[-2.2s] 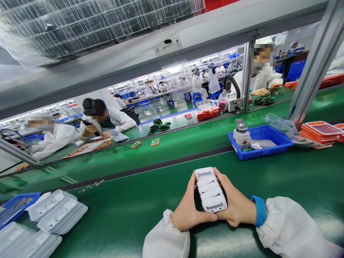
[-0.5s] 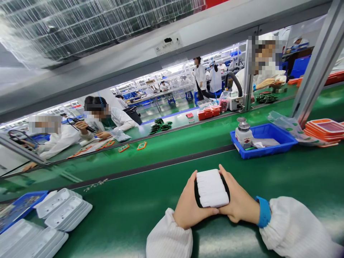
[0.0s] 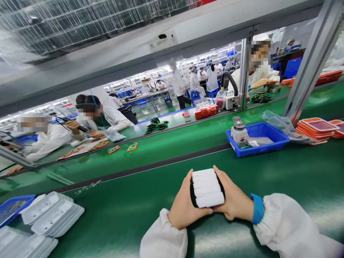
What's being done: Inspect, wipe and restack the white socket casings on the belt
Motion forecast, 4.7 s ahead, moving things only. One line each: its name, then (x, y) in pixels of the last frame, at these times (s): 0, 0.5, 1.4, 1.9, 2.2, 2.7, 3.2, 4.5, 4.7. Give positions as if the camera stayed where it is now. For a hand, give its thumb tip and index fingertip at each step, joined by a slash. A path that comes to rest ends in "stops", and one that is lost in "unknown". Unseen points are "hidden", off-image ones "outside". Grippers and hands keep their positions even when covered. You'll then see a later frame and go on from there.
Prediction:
stack of white socket casings: (207, 188) (207, 188) (205, 199) (206, 201) (205, 201) (204, 199) (207, 203) (207, 188) (208, 187)
left hand: (212, 212)/(192, 170) (212, 209)/(193, 170) (191, 179)/(193, 188) (192, 179)/(195, 191) (193, 179)/(195, 191) (191, 176)/(198, 186) (193, 179)/(196, 193) (196, 189)/(196, 174) (202, 185)/(206, 181)
right hand: (217, 207)/(214, 166) (219, 206)/(213, 166) (215, 219)/(212, 172) (215, 223)/(210, 174) (213, 221)/(209, 174) (211, 224)/(211, 171) (217, 227)/(206, 177) (222, 186)/(207, 183) (221, 177)/(219, 165)

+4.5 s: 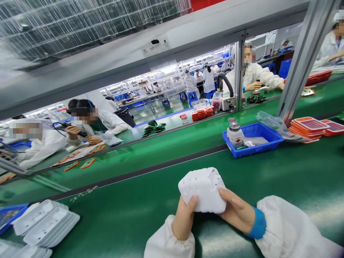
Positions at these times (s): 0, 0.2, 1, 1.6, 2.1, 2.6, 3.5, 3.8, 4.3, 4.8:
stack of white socket casings: (203, 190) (205, 189) (208, 192) (208, 196) (210, 193) (211, 189) (214, 182) (207, 191) (201, 194) (203, 201)
left hand: (192, 192)/(192, 177) (198, 187)/(203, 183) (198, 190)/(211, 187) (196, 188)/(211, 186) (195, 186)/(212, 183) (195, 186)/(214, 186) (194, 185)/(216, 189) (190, 184)/(217, 186) (215, 207)/(184, 180) (216, 210)/(182, 186)
right hand: (218, 188)/(204, 185) (217, 179)/(215, 166) (225, 174)/(214, 161) (223, 172)/(221, 158) (214, 198)/(212, 166) (219, 184)/(221, 161) (222, 181)/(223, 163) (209, 209)/(212, 170) (212, 204)/(209, 171) (220, 202)/(211, 174)

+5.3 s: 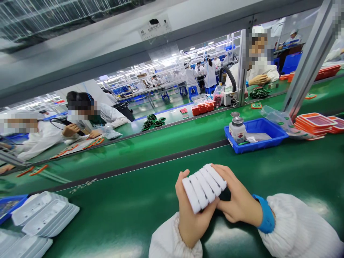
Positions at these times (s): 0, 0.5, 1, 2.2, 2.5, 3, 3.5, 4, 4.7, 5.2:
stack of white socket casings: (204, 188) (198, 186) (164, 178) (129, 191) (125, 194) (137, 189) (149, 188) (126, 190) (80, 216) (76, 219)
left hand: (212, 196)/(183, 173) (213, 200)/(197, 172) (176, 186)/(166, 170) (145, 190)/(109, 190) (138, 192)/(101, 195) (149, 191)/(125, 182) (159, 197)/(145, 179) (139, 190)/(118, 186) (86, 216)/(65, 228) (77, 224)/(61, 236)
right hand: (217, 196)/(209, 169) (215, 200)/(208, 181) (214, 208)/(205, 196) (214, 205)/(206, 196) (215, 208)/(205, 200) stops

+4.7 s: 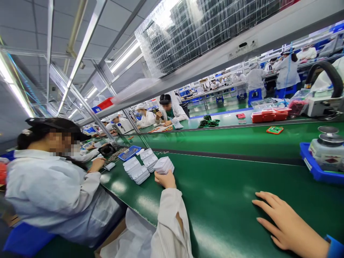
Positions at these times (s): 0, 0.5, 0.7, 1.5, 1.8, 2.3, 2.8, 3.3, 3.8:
left hand: (165, 168)/(157, 169) (162, 170)/(155, 172) (162, 170)/(158, 171) (198, 169)/(195, 165) stops

